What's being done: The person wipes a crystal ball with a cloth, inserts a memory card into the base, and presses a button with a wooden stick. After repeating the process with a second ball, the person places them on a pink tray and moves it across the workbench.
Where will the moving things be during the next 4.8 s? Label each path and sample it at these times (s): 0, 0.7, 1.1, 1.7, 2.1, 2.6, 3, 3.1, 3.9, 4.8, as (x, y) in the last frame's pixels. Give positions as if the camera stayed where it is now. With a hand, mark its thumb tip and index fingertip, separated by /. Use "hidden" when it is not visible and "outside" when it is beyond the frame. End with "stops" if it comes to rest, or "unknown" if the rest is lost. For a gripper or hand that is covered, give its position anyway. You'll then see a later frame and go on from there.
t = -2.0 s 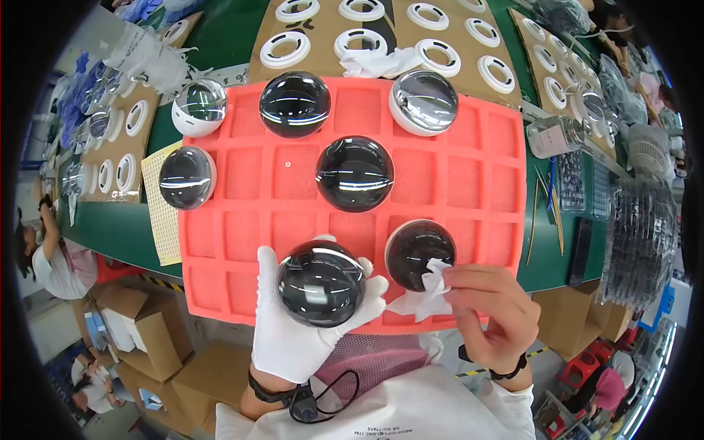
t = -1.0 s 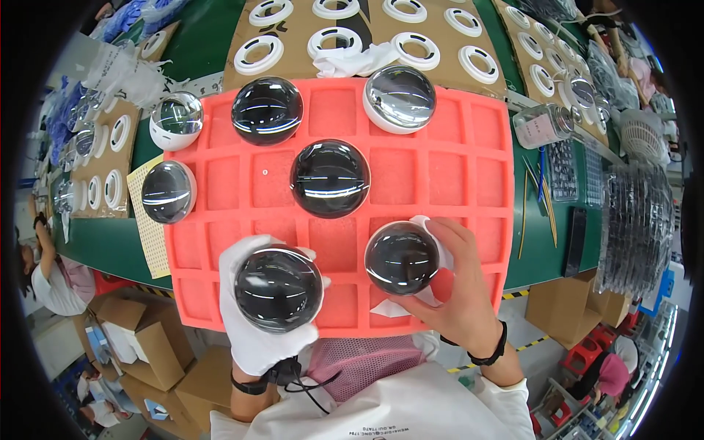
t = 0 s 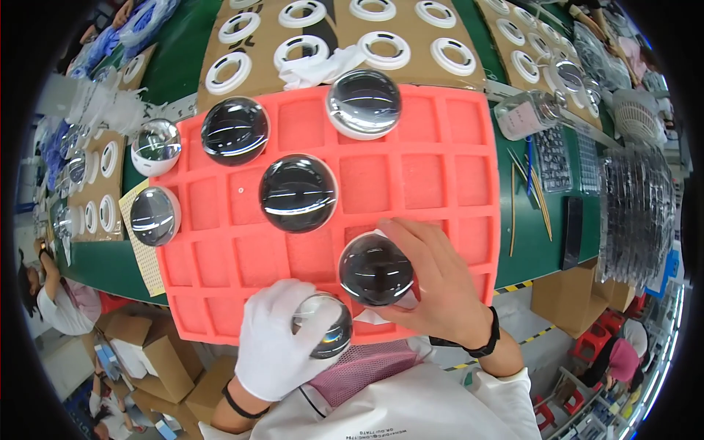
crystal ball with white base: (320, 324) (377, 272) (379, 274) (378, 270) stops
crystal ball with white base: (376, 268) (476, 252) (477, 266) (374, 352) (349, 352) (328, 353) (313, 355) (311, 355) (334, 383) (312, 377)
small white wiping cloth: (452, 241) (502, 237) (489, 260) (435, 333) (418, 335) (405, 343) (366, 323) (368, 328) (405, 341) (383, 333)
left hand: (327, 340)/(333, 308) (382, 290)/(408, 266) (383, 319)/(411, 259) (246, 263)/(368, 247) (302, 333)/(359, 252) (263, 318)/(298, 268) (273, 328)/(290, 271) (269, 326)/(285, 264) (261, 368)/(308, 282) (328, 358)/(278, 296)
right hand: (377, 302)/(382, 225) (447, 287)/(496, 206) (443, 315)/(495, 207) (364, 413)/(446, 306) (349, 432)/(319, 381) outside/(313, 402) outside/(359, 383) outside/(375, 355) (378, 383)/(398, 391) (368, 373)/(363, 381)

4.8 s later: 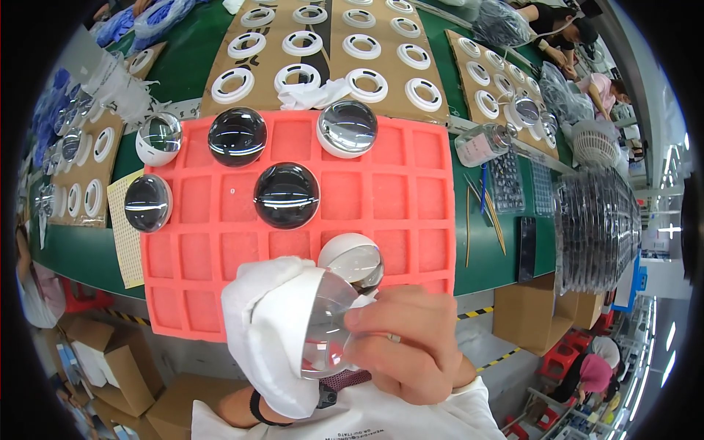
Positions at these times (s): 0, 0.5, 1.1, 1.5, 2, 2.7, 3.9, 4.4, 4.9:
crystal ball with white base: (311, 323) (316, 324) (314, 328) (319, 332) (334, 335) (329, 335) (295, 324) hidden hidden
small white wiping cloth: (364, 301) (373, 310) (372, 307) (375, 306) (359, 323) (337, 327) (277, 309) (259, 329) (265, 310)
left hand: (320, 316)/(279, 265) (343, 319)/(287, 269) (349, 321)/(290, 275) (345, 325)/(294, 278) (333, 335)/(315, 285) (350, 342)/(310, 283) (312, 316)/(281, 267) (285, 306)/(281, 284) (280, 311)/(270, 275)
right hand: (350, 343)/(350, 340) (362, 357)/(351, 363) (371, 357)/(354, 370) (374, 352)/(351, 361) (382, 316)/(371, 298) (342, 337)/(371, 210) (257, 292)/(259, 211) (238, 314)/(245, 287) (261, 310)/(258, 280)

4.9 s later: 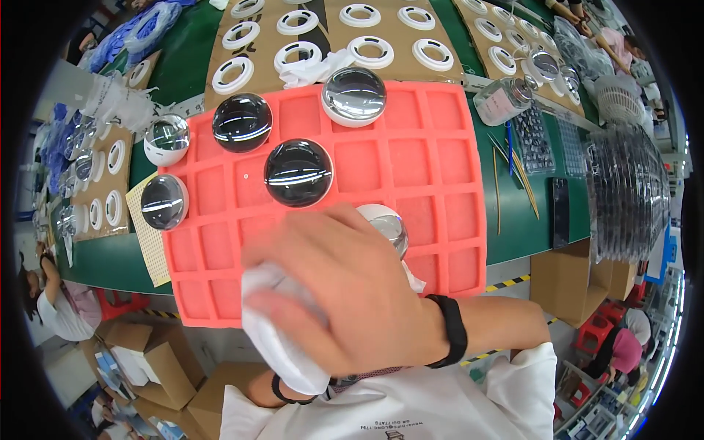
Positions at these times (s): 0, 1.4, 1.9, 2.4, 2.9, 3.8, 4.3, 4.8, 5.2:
crystal ball with white base: (381, 231) (381, 231) (381, 231) (381, 231) (381, 231) (373, 244) (367, 239) (363, 228) (363, 236)
crystal ball with white base: hidden (328, 276) (332, 299) (323, 265) (434, 324) (438, 233) (436, 228) (431, 227) (434, 215)
small white wiping cloth: (284, 295) hidden (350, 319) (409, 203) stops
left hand: (300, 295)/(287, 259) (316, 306)/(308, 251) (239, 273)/(311, 235) (272, 227)/(331, 222) (371, 277)/(401, 278) (378, 272)/(360, 216) (369, 277)/(343, 213) (372, 268)/(329, 201) (367, 263)/(333, 209)
right hand: (264, 297)/(262, 266) (254, 368)/(244, 268) (267, 244)/(301, 239) (410, 243)/(423, 159) (415, 363)/(456, 257) (430, 271)/(468, 213) (429, 265)/(456, 223) (420, 269)/(458, 221) (402, 260)/(477, 190)

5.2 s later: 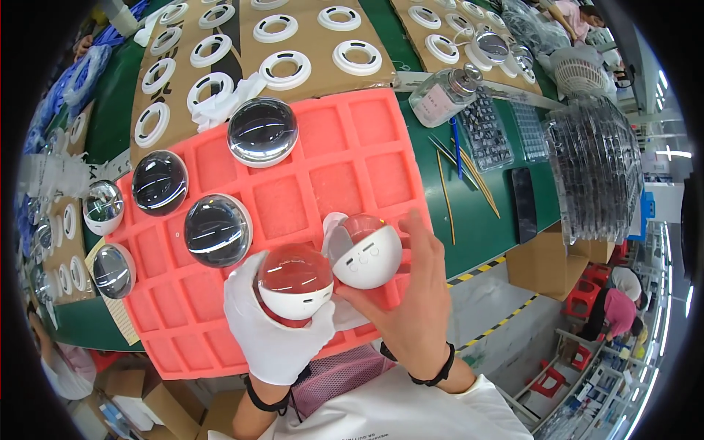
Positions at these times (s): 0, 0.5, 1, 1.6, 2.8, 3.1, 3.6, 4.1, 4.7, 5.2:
crystal ball with white base: (295, 282) (302, 271) (301, 273) (299, 276) (310, 283) stops
crystal ball with white base: (365, 251) (407, 247) (420, 241) (415, 233) stops
small black memory card: hidden hidden hidden hidden (478, 223) (355, 306) (338, 296) (331, 300) (347, 286) (341, 297)
left hand: (311, 300)/(261, 257) (324, 307)/(299, 261) (321, 294)/(280, 251) (317, 291)/(281, 246) (326, 315)/(290, 255) (338, 305)/(290, 256) (351, 306)/(300, 259) (347, 308)/(301, 259) (342, 298)/(299, 257) (349, 305)/(301, 255)
right hand: (346, 294)/(416, 210) (388, 281)/(437, 231) (389, 272)/(448, 235) (493, 142)/(493, 129) (475, 217)/(479, 204) (371, 307)/(353, 295) (357, 301)/(339, 290) (349, 305)/(331, 295) (356, 292)/(344, 279) (357, 300)/(345, 284)

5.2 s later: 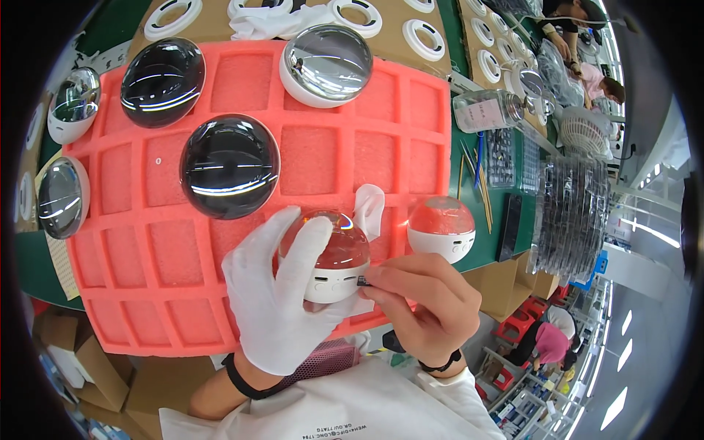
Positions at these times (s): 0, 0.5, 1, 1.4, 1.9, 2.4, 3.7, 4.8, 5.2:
crystal ball with white base: (327, 256) (326, 257) (313, 256) (319, 250) (316, 249) (310, 248) stops
small black memory card: hidden hidden hidden hidden hidden (468, 224) (456, 249) stops
left hand: (349, 290)/(326, 224) (344, 287)/(324, 225) (337, 286)/(307, 223) (332, 287)/(325, 249) (316, 285)/(328, 267) (316, 284)/(331, 260) (291, 288)/(327, 251) (297, 288)/(323, 248) unknown
right hand: (374, 288)/(377, 269) (360, 295)/(361, 280) (364, 293)/(365, 271) (505, 159)/(506, 150) (506, 163)/(508, 154) (478, 229)/(486, 223) (460, 255)/(471, 247) (461, 248)/(471, 239) (458, 251)/(468, 244)

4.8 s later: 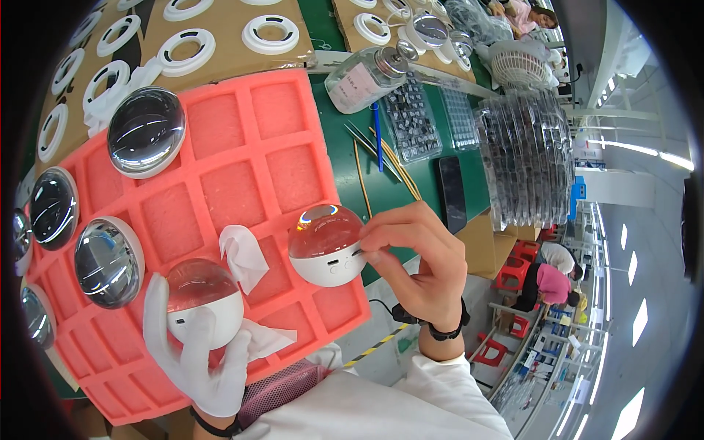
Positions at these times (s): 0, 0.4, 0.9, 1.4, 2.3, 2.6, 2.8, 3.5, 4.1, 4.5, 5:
crystal ball with white base: (204, 304) (204, 303) (205, 302) (205, 302) (208, 302) (208, 302) (207, 302) (206, 301) (217, 297) stops
thin wooden stick: (362, 179) (362, 179) (362, 179) (362, 179) (362, 179) (362, 179) (362, 179) (360, 175) (309, 322) (250, 324) (292, 269)
right hand: (370, 252)/(371, 242) (368, 256)/(369, 248) (364, 257)/(369, 249) (373, 255)/(372, 235) (370, 268)/(365, 244) (368, 270)/(366, 246) (371, 270)/(367, 248) (379, 195)/(386, 190) (295, 312)/(293, 301) (285, 325)/(262, 319) (228, 294)/(231, 289)

